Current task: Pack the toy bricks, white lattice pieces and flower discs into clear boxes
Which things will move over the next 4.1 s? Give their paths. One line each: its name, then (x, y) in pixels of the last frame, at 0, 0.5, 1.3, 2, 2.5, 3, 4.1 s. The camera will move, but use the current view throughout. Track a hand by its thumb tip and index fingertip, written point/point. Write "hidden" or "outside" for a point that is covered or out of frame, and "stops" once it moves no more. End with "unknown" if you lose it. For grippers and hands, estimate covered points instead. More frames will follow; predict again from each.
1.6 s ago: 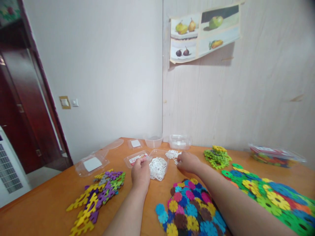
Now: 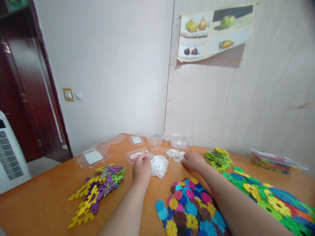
right hand: (184, 161)/(185, 160) (181, 151)/(180, 153) (186, 162)/(188, 160) (187, 163)/(189, 161) (182, 152)/(183, 154) (186, 168)/(188, 166) (187, 163)/(189, 162)

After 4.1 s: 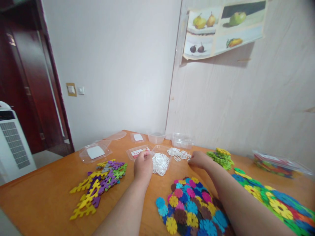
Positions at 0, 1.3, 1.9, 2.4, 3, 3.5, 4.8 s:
pile of white lattice pieces: (178, 154) (178, 154) (178, 154) (173, 155) (175, 160) (171, 160) (171, 160)
right hand: (188, 162)/(190, 161) (167, 156)/(162, 156) (175, 141)/(173, 143) (170, 154)/(168, 154) (183, 159)/(181, 159) (177, 165)/(179, 163) (174, 149)/(175, 149)

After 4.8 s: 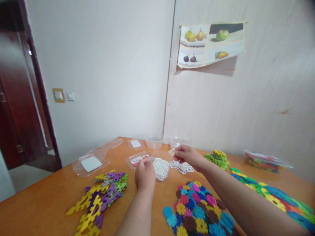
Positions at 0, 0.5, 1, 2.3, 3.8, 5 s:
right hand: (175, 154)/(176, 154) (185, 167)/(186, 168) (179, 154)/(175, 152) (180, 166)/(182, 164) (177, 155)/(175, 158) (183, 159)/(182, 159)

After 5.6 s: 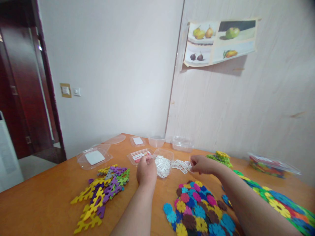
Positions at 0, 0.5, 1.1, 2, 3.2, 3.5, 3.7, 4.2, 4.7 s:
right hand: (191, 172)/(194, 168) (182, 161)/(184, 161) (183, 153)/(183, 157) (181, 169)/(180, 167) (183, 158)/(184, 162) (181, 151)/(179, 150) (183, 167)/(182, 167) (182, 170)/(183, 169) (182, 170)/(181, 167)

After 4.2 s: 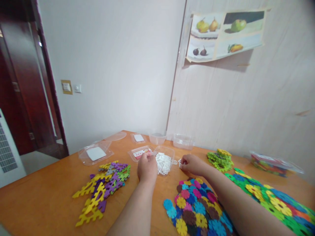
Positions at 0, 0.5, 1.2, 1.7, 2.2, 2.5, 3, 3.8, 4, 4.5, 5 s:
right hand: (182, 167)/(183, 166) (182, 168)/(181, 164) (180, 170)/(179, 168) (182, 166)/(181, 163) (185, 159)/(185, 158) (185, 166)/(186, 163) (183, 149)/(182, 149) (186, 158)/(189, 159) (183, 149)/(184, 149) (192, 168)/(193, 167) (193, 169)/(192, 167)

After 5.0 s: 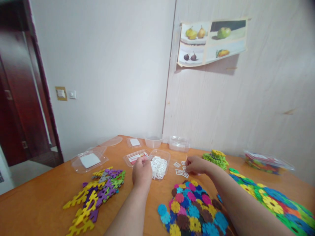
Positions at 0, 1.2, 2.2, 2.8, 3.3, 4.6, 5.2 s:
white lattice piece: (179, 172) (179, 172) (177, 173) (172, 156) hidden hidden hidden
right hand: (189, 172)/(188, 169) (185, 177)/(185, 171) (179, 177)/(182, 172) (175, 157)/(178, 155) (180, 169)/(175, 168) (180, 155)/(178, 153) (185, 169)/(186, 167)

